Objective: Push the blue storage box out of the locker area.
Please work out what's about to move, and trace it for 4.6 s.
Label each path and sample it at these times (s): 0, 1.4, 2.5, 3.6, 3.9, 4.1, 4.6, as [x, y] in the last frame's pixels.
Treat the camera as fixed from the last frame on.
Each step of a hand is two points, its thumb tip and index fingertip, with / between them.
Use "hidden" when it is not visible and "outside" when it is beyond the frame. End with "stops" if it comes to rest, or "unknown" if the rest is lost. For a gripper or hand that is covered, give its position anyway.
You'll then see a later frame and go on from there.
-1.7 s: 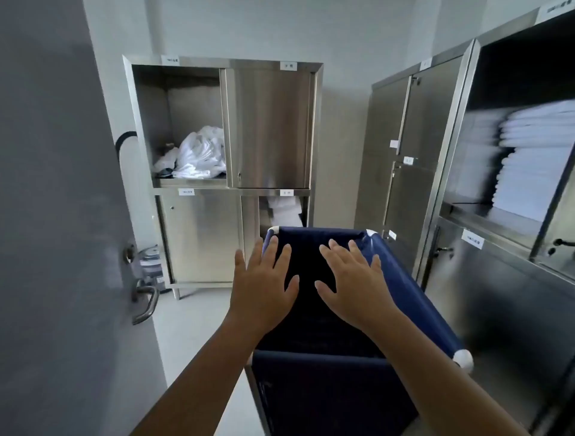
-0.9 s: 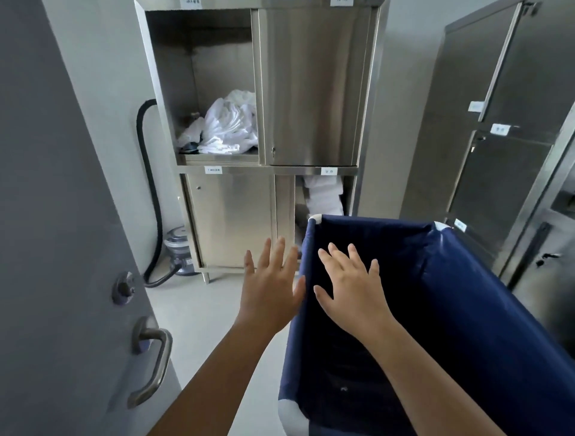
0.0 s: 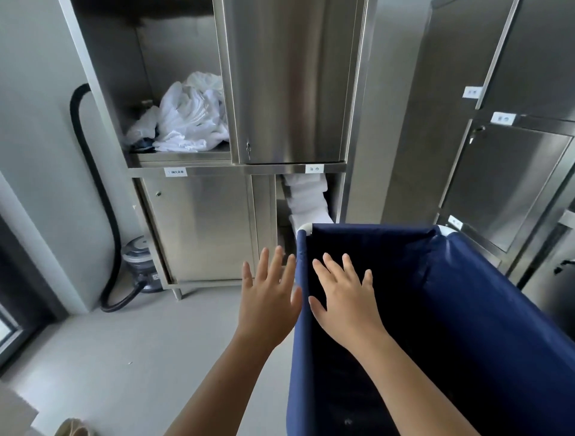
left hand: [293, 297]/[286, 264] [283, 220]/[283, 204] [320, 188]/[325, 178] [361, 204]/[372, 204] [371, 213]/[382, 212] [376, 218]/[387, 219] [382, 225]/[393, 228]
right hand: [307, 290]/[315, 252] [295, 215]/[304, 198] [325, 191]/[335, 182] [360, 211]/[375, 210] [367, 215]/[381, 216] [371, 215]/[383, 218] [374, 224]/[385, 227]

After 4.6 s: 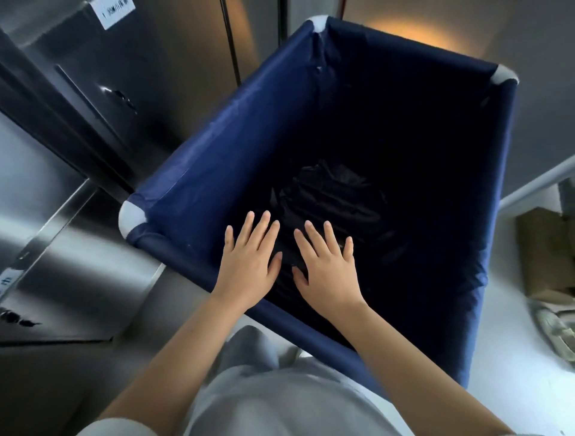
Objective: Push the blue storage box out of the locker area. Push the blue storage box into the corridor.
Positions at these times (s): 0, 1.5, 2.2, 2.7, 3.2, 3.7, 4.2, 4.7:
blue fabric storage cart: [337, 184] [346, 173] [367, 145] [378, 110] [389, 82] [404, 59] [416, 36] [423, 14]
left hand: [275, 256]/[272, 226] [254, 253]/[268, 230] [302, 200]/[312, 182] [328, 147]/[332, 131] [349, 101]/[354, 89] [375, 67]/[374, 57] [396, 36]/[394, 32] [405, 10]/[403, 4]
right hand: [293, 263]/[298, 225] [275, 264]/[296, 243] [321, 208]/[338, 191] [340, 153]/[353, 142] [375, 115]/[387, 114] [399, 80]/[409, 73] [421, 46]/[426, 42] [429, 13]/[434, 12]

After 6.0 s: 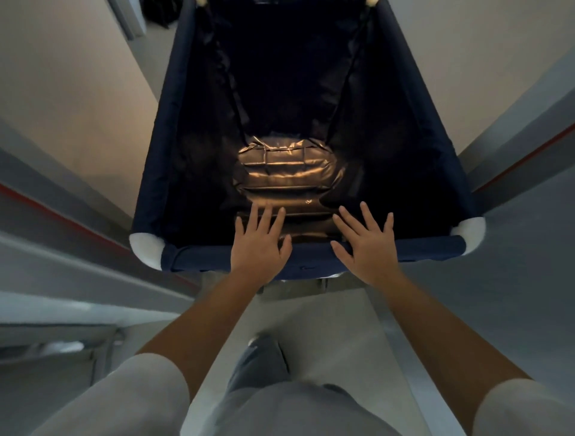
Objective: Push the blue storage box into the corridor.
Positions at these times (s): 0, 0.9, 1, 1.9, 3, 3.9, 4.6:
blue fabric storage cart: [295, 135] [291, 55] [292, 49] [286, 7] [282, 13] stops
left hand: [287, 234]/[279, 206] [299, 80]/[293, 66] [301, 70]/[294, 58] [293, 14]/[287, 3] outside outside outside
right hand: [332, 241]/[337, 220] [325, 77]/[327, 71] [314, 67]/[316, 63] [303, 8]/[305, 7] outside outside outside

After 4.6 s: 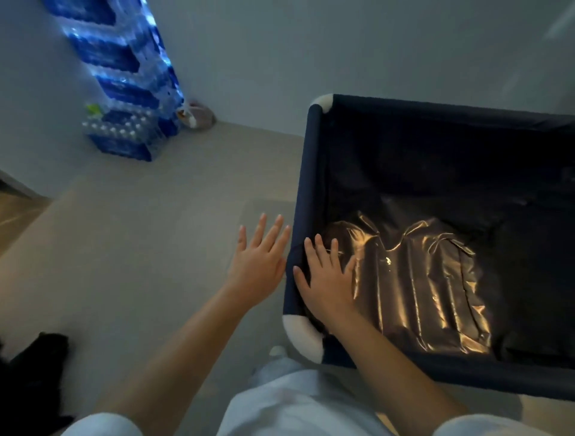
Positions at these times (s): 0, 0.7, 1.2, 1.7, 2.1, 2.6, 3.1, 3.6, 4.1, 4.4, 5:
blue fabric storage cart: [440, 243] [440, 243] [440, 243] [459, 247] [452, 238] [442, 230] [414, 217] [409, 205] [420, 180] [436, 161] [450, 136]
left hand: [281, 257]/[284, 225] [280, 213]/[301, 190] [308, 188]/[332, 176] [325, 178]/[350, 178] [310, 178]/[338, 179] [285, 188]/[321, 188] [256, 221]/[299, 206] [252, 226]/[296, 206] [301, 203]/[334, 180] [339, 179]/[367, 160] [374, 137]/[395, 125]
right hand: [296, 264]/[309, 234] [286, 231]/[319, 224] [313, 202]/[341, 210] [318, 192]/[342, 202] [303, 186]/[329, 200] [276, 203]/[316, 211] [253, 225]/[304, 231] [260, 241]/[311, 239] [311, 214]/[353, 207] [349, 190]/[385, 182] [382, 143]/[413, 139]

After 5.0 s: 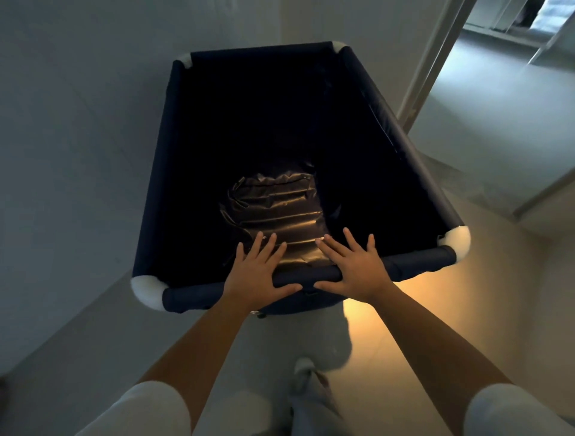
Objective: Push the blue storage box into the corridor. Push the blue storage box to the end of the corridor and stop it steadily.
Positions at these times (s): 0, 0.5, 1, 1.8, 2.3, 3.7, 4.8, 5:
blue fabric storage cart: [283, 171] [279, 122] [281, 91] [304, 57] [321, 43] [271, 60] [165, 89] [146, 91]
left hand: [300, 284]/[285, 239] [283, 220]/[274, 186] [270, 175]/[270, 148] [274, 122]/[284, 106] [281, 99]/[296, 88] [211, 105]/[243, 98] [98, 138]/[146, 129] [77, 144]/[130, 135]
right hand: [316, 281]/[318, 237] [296, 220]/[302, 189] [281, 177]/[296, 154] [282, 123]/[304, 114] [289, 101]/[311, 97] [216, 113]/[247, 105] [109, 149]/[148, 141] [94, 158]/[133, 148]

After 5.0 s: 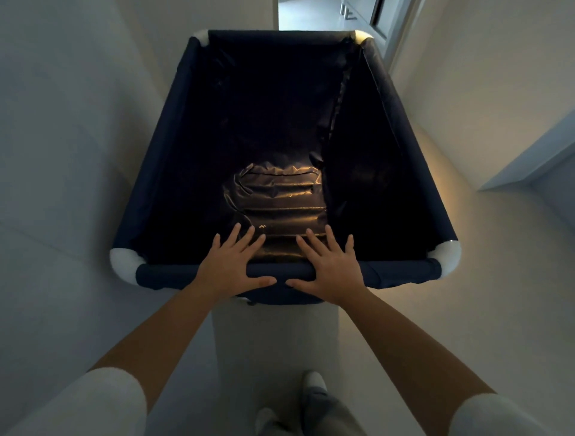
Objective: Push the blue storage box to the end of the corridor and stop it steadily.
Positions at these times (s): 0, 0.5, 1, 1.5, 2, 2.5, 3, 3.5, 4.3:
blue fabric storage cart: [284, 160] [280, 203] [290, 259] [294, 267] [277, 213] [250, 149] [238, 109] [229, 67] [217, 35]
left hand: [275, 280]/[264, 232] [288, 338]/[269, 276] [322, 419]/[283, 335] [330, 422]/[284, 337] [305, 344]/[267, 281] [274, 255]/[250, 215] [254, 199]/[236, 171] [239, 144]/[225, 127] [230, 100]/[218, 89]
right hand: [286, 280]/[298, 233] [301, 335]/[308, 277] [332, 405]/[326, 330] [339, 406]/[328, 331] [316, 337]/[308, 276] [285, 254]/[284, 211] [266, 199]/[267, 166] [249, 149]/[253, 124] [239, 102]/[243, 86]

